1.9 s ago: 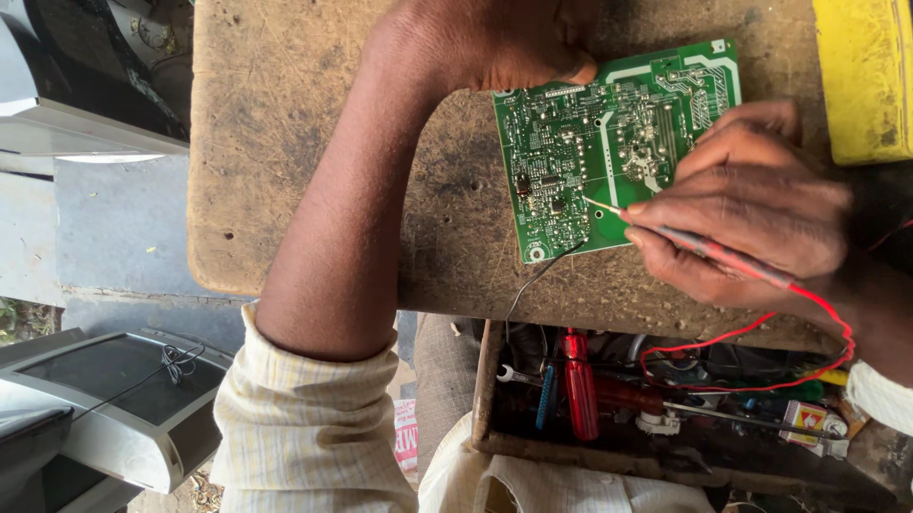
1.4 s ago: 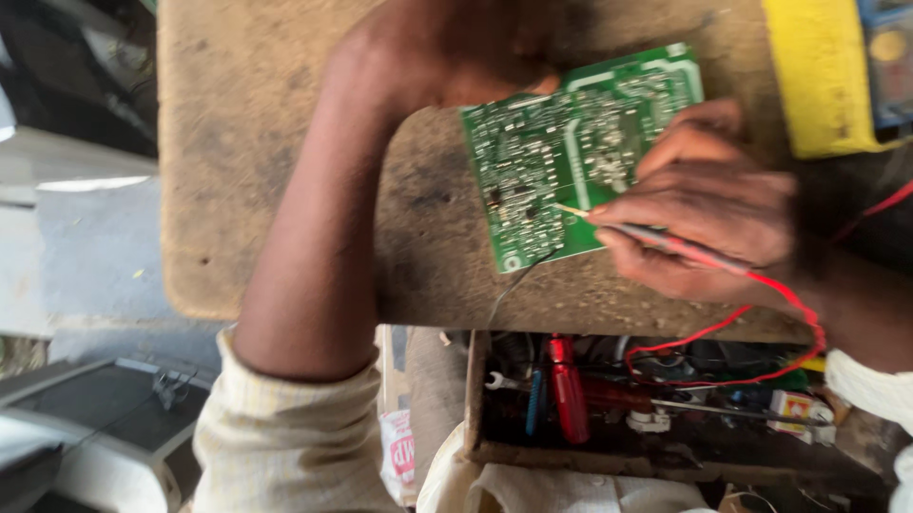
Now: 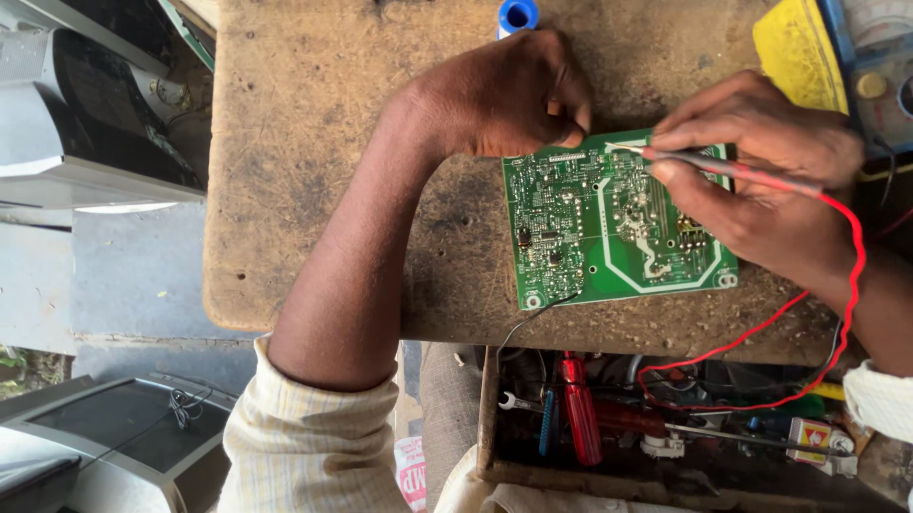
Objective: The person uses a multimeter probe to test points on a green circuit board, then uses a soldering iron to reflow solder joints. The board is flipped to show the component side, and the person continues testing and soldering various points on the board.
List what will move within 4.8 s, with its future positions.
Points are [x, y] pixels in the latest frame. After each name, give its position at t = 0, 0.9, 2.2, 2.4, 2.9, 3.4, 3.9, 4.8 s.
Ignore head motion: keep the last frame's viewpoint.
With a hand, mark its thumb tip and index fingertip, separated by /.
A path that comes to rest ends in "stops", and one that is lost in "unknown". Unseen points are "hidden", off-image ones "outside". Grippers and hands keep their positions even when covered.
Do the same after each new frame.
red multimeter probe: [730, 170] [689, 174] [692, 173] [694, 177] [725, 185] stops
right hand: [657, 164]/[665, 149] [625, 174]/[630, 156] [626, 175]/[632, 156] [624, 177]/[631, 156] [648, 178]/[655, 168] stops

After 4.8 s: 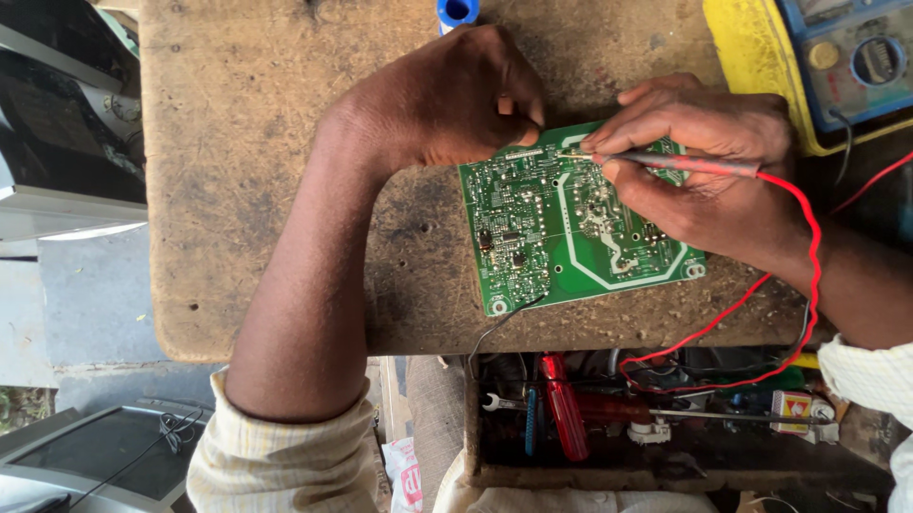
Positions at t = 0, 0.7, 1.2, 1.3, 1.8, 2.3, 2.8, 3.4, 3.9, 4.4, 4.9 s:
red multimeter probe: [672, 162] [675, 158] [672, 157] [674, 156] [694, 164] [642, 237] [630, 227] [635, 227] [622, 228] stops
left hand: [524, 135]/[536, 131] [523, 134]/[534, 133] [525, 138]/[536, 133] [521, 134]/[535, 131] [518, 136]/[521, 127] [529, 136]/[534, 121] [532, 137]/[535, 121] [524, 144]/[528, 129] [524, 144]/[528, 129] [509, 143]/[528, 132] [504, 146]/[527, 134]
right hand: [603, 163]/[605, 153] [604, 161]/[600, 143] [601, 153]/[602, 143] [601, 155]/[601, 142] [616, 151]/[618, 138] [576, 232]/[569, 215] [568, 222]/[558, 207] [567, 217]/[560, 200] [561, 219]/[552, 204] [568, 225]/[560, 208] [568, 224]/[563, 207]

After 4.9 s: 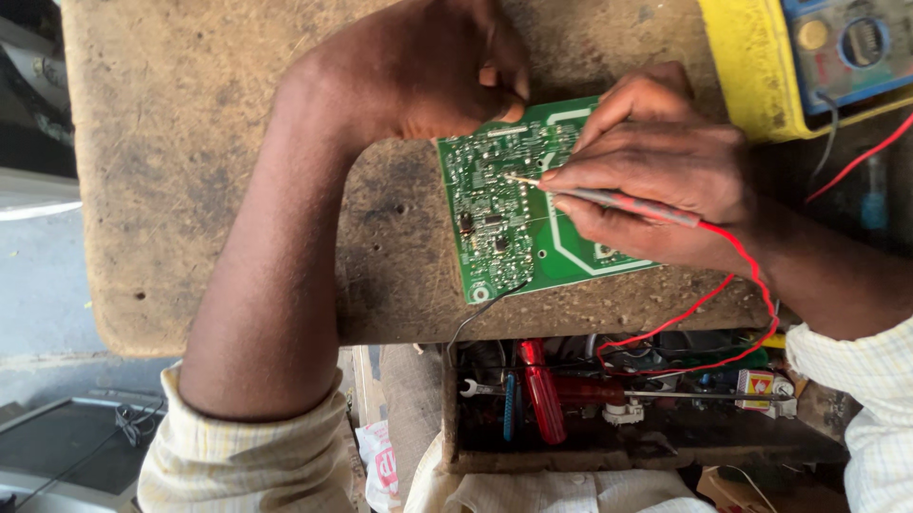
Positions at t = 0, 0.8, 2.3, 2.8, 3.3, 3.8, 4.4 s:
green circuit board: [559, 195] [567, 199] [571, 188] [577, 189] [582, 169] [582, 163] [582, 156]
red multimeter probe: [618, 201] [624, 213] [652, 248] [635, 301] [640, 274] [670, 254] [647, 255]
left hand: [488, 118]/[513, 105] [504, 114]/[512, 110] [525, 112]/[525, 93] [529, 103]/[528, 84] [527, 94]/[528, 79] unknown
right hand: [557, 201]/[553, 182] [556, 209]/[553, 189] [593, 241]/[582, 224] [574, 309]/[561, 283] [578, 277]/[574, 247] [630, 243]/[608, 223] [580, 238]/[570, 237]

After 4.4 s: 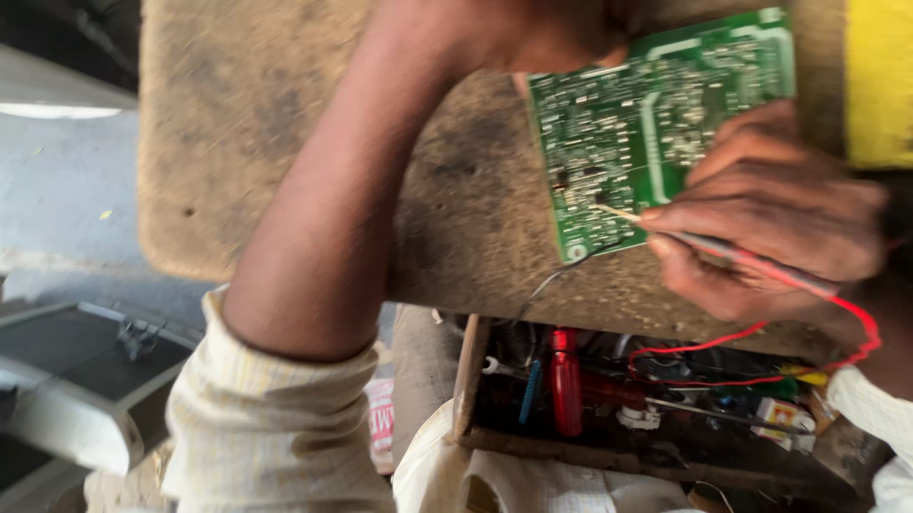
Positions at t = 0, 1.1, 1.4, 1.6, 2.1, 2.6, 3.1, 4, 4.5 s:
red multimeter probe: [735, 254] [731, 244] [736, 244] [735, 251] [724, 244] [728, 242] [735, 243] [730, 230] [742, 243]
left hand: [617, 56]/[606, 33] [612, 54]/[609, 27] [610, 53]/[605, 30] [625, 60]/[607, 41] [601, 91]/[595, 46] [602, 88]/[599, 46] [598, 94]/[584, 35] [604, 90]/[602, 28] [597, 95]/[581, 37]
right hand: [656, 225]/[650, 222] [652, 221]/[651, 213] [652, 224]/[654, 217] [646, 225]/[648, 218] [648, 220]/[650, 205] [648, 222]/[654, 206] [655, 219]/[654, 212] [651, 207]/[651, 190] [652, 218]/[653, 209]

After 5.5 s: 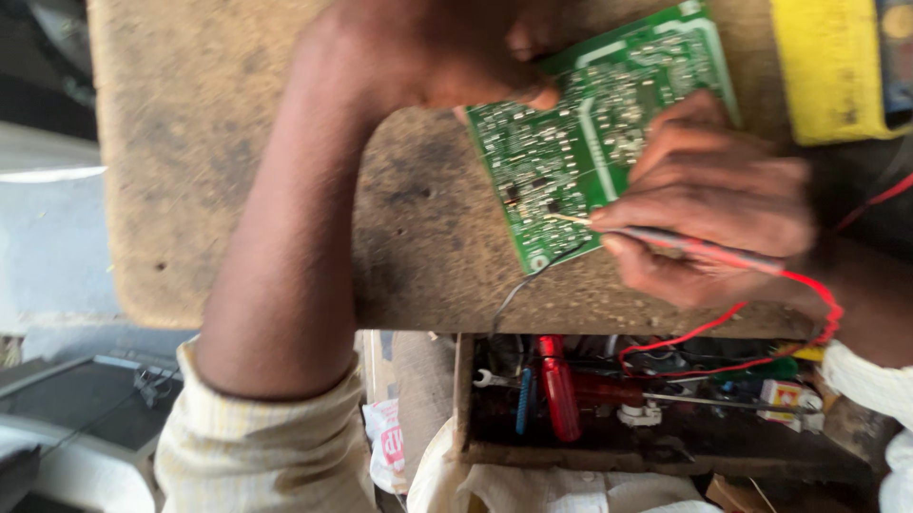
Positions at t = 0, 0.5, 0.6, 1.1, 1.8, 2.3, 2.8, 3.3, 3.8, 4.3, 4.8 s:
red multimeter probe: [685, 244] [686, 247] [684, 246] [679, 241] [681, 243] [700, 219] [679, 225] [680, 229] [680, 233] [674, 259] [659, 263]
left hand: [547, 105]/[532, 55] [550, 107]/[539, 52] [552, 110]/[538, 49] [547, 109]/[537, 49] [546, 110]/[532, 49] [555, 101]/[543, 55] [560, 102]/[543, 63] [551, 111]/[541, 59] [554, 108]/[548, 57] [559, 96]/[559, 42] [560, 106]/[550, 70]
right hand: [606, 228]/[602, 220] [605, 231]/[602, 224] [606, 230]/[603, 222] [607, 231]/[604, 217] [610, 229]/[606, 218] [617, 223]/[617, 196] [591, 214]/[586, 193] [604, 209]/[601, 196] [598, 212]/[594, 200] [603, 241]/[598, 233] [585, 243]/[579, 234]

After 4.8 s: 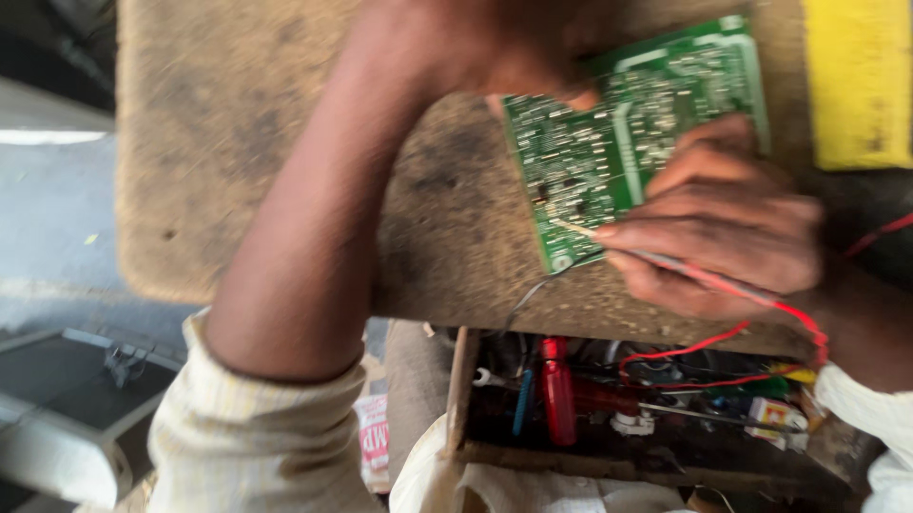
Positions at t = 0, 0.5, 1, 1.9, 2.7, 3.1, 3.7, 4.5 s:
green circuit board: [641, 147] [633, 146] [635, 149] [634, 149] [642, 141] [647, 140] [637, 145] [617, 151]
red multimeter probe: [685, 269] [676, 266] [677, 266] [680, 265] [673, 256] [677, 253] [676, 258] [805, 105]
left hand: [590, 106]/[580, 70] [578, 110]/[568, 47] [574, 109]/[565, 54] [570, 111]/[563, 62] [579, 97]/[578, 67] [586, 97]/[589, 68] [574, 98]/[576, 70] [569, 111]/[577, 56]
right hand: [609, 244]/[607, 235] [604, 245]/[606, 230] [604, 244]/[606, 231] [604, 247]/[606, 237] [609, 245]/[611, 220] [613, 242]/[620, 221] [613, 238]/[616, 221] [765, 74]/[783, 31]

